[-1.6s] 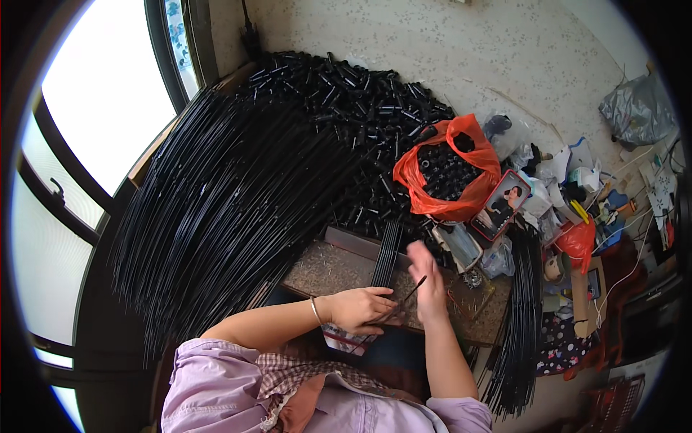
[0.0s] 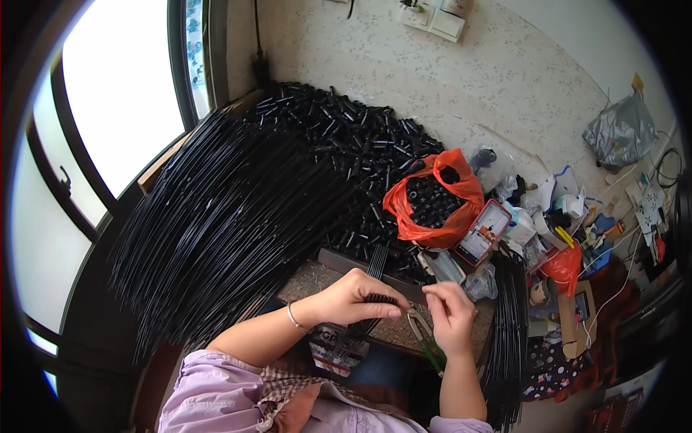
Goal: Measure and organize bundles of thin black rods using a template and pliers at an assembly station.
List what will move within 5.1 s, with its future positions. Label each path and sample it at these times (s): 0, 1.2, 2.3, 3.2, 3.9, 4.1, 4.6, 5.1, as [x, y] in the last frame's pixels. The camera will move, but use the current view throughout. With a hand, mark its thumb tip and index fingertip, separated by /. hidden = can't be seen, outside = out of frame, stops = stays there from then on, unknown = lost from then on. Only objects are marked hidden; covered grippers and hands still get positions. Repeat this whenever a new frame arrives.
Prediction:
bundle of thin black rods: [370, 303] [362, 310] [360, 304] [356, 308] [348, 310] [349, 308] [349, 321] hidden
left hand: [406, 322]/[412, 315] [368, 356]/[383, 320] [355, 344]/[374, 313] [351, 339]/[373, 309] [349, 343]/[370, 309] [349, 343]/[371, 310] [340, 358]/[370, 327] unknown
right hand: [440, 306]/[436, 301] [400, 366]/[391, 356] [392, 272]/[387, 272] [402, 269]/[399, 266] [408, 277]/[403, 271] [409, 279]/[404, 272] [399, 271]/[399, 268] [439, 273]/[441, 272]

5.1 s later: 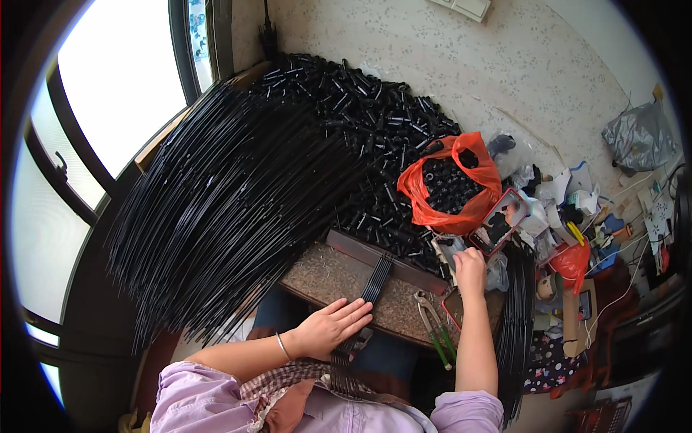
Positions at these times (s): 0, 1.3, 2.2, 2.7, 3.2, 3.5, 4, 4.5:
bundle of thin black rods: hidden [364, 311] [355, 320] [359, 319] [394, 432] outside [411, 369] [415, 367]
thin metal wire: [450, 257] [403, 250] [403, 258] hidden hidden hidden hidden hidden
right hand: [462, 268]/[464, 267] [424, 264]/[420, 262] [426, 278]/[427, 271] [398, 298]/[406, 263] outside unknown

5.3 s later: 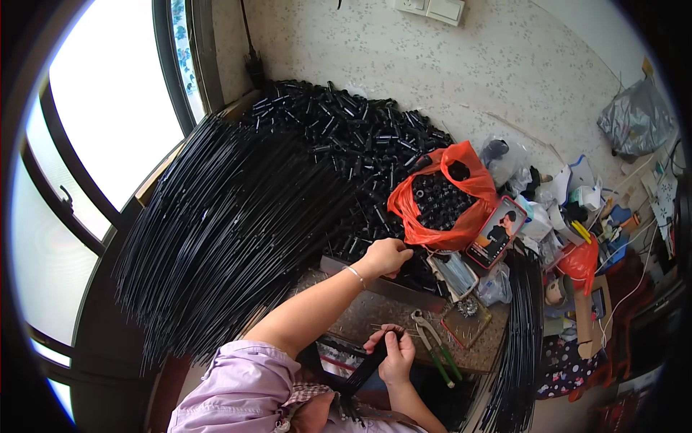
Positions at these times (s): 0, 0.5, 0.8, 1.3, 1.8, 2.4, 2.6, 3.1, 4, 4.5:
bundle of thin black rods: [368, 366] [367, 369] [357, 388] [316, 424] [320, 414] [321, 406] [322, 404] [321, 407] [330, 417] [325, 423]
thin metal wire: [387, 328] [384, 330] [373, 351] [355, 386] [344, 369] [341, 361] [340, 360] [337, 362] [337, 371] hidden
long black plastic sleeve: hidden [370, 233] [355, 280] [322, 357] [304, 354] [305, 345] [304, 349] [303, 355] [312, 357] [341, 367]
short black plastic hub: hidden hidden hidden hidden [327, 362] [335, 353] [335, 354] [333, 355] [338, 366] [339, 385]
left hand: [417, 260]/[412, 257] [375, 251]/[370, 242] [366, 299]/[368, 290] [350, 372]/[349, 370] [329, 377]/[337, 366] [331, 368]/[340, 355] [333, 371]/[340, 356] [332, 373]/[337, 362] [338, 386]/[340, 379] [357, 404]/[381, 385]
right hand: [397, 341]/[392, 338] [397, 343]/[392, 341] [390, 361]/[387, 357] [343, 394]/[341, 392] [353, 381]/[360, 376] [348, 374]/[353, 369] [347, 374]/[354, 368] [344, 373]/[347, 370] [352, 389]/[338, 383] [348, 398]/[347, 395]

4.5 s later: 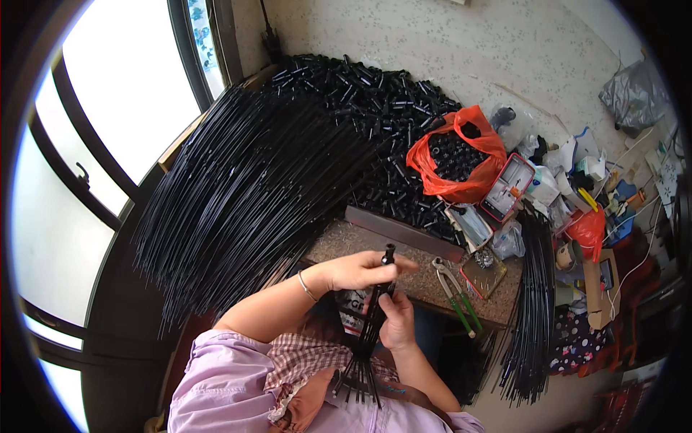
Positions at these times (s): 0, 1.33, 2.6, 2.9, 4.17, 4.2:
bundle of thin black rods: [370, 330] [365, 342] [398, 301] [387, 296] [370, 287] [370, 288]
thin metal wire: hidden hidden hidden [408, 298] [394, 285] [392, 286]
long black plastic sleeve: [388, 257] [375, 266] [435, 263] [414, 265] [384, 257] [384, 257]
left hand: [408, 286]/[423, 282] [387, 292]/[381, 282] [379, 297]/[407, 259] [414, 307]/[409, 283] [396, 305]/[394, 294] [396, 306]/[393, 294]
right hand: [391, 303]/[389, 303] [385, 310]/[383, 313] [419, 306]/[422, 290] [400, 309]/[409, 299] [408, 299]/[417, 290] [407, 299]/[416, 289]

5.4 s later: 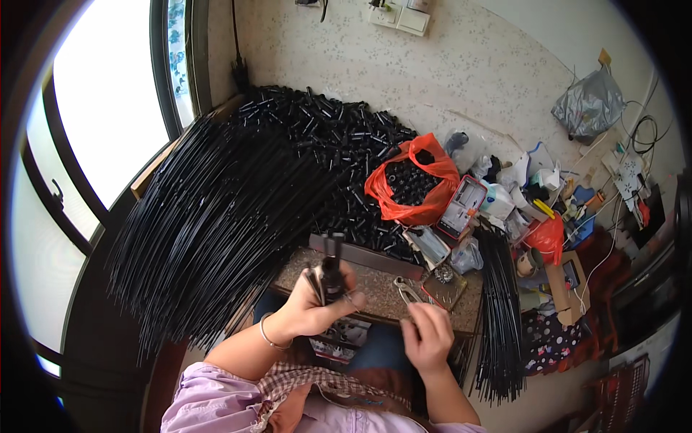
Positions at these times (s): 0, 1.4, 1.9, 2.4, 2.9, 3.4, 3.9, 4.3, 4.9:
bundle of thin black rods: [328, 284] [321, 278] [314, 274] [294, 286] [294, 283] [299, 284] [279, 285] [291, 282] [273, 299]
green-handled pliers: [414, 305] [369, 344] [358, 346] [355, 351] [354, 351] [356, 349] [352, 339] [356, 339] [391, 324]
long black plastic sleeve: [331, 271] [334, 260] [328, 256] [310, 265] [309, 258] [317, 259] [284, 263] [297, 268] [284, 287]
left hand: [370, 312]/[359, 300] [362, 349]/[362, 282] [353, 357]/[354, 301] [330, 366]/[328, 314] [325, 363]/[330, 298] [331, 338]/[327, 305] [329, 337]/[322, 309] [330, 313]/[322, 284] [299, 342]/[313, 318]
right hand: [411, 332]/[421, 317] [376, 390]/[375, 362] [360, 393]/[362, 363] [355, 392]/[362, 368] [352, 380]/[357, 355] [355, 384]/[340, 351] [340, 369]/[347, 360] [361, 375]/[365, 355] [420, 379]/[418, 370]

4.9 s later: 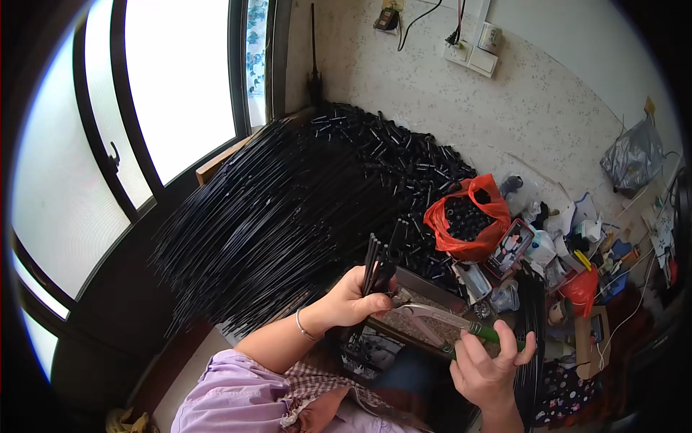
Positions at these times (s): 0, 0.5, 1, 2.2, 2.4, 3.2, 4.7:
bundle of thin black rods: [374, 279] [358, 266] [382, 275] [393, 281] [389, 293] [391, 284] [401, 261]
green-handled pliers: [446, 325] [396, 351] [445, 319] [446, 324] [453, 329] [438, 258] [416, 341]
thin metal wire: [394, 304] [370, 299] [393, 311] [403, 301] hidden hidden hidden
long black plastic sleeve: [386, 271] [370, 248] [394, 267] [399, 260] [401, 276] [397, 279] [413, 257]
left hand: [396, 313]/[398, 302] [361, 280]/[384, 281] [388, 316]/[401, 297] [408, 316]/[412, 309] [414, 319]/[412, 311] [411, 322]/[408, 305] [420, 292]/[421, 281]
right hand: [467, 369]/[468, 359] [430, 393]/[409, 392] [468, 364]/[475, 355] [452, 379]/[457, 373] [451, 383]/[458, 377] [433, 316]/[441, 310] [417, 384]/[411, 376]

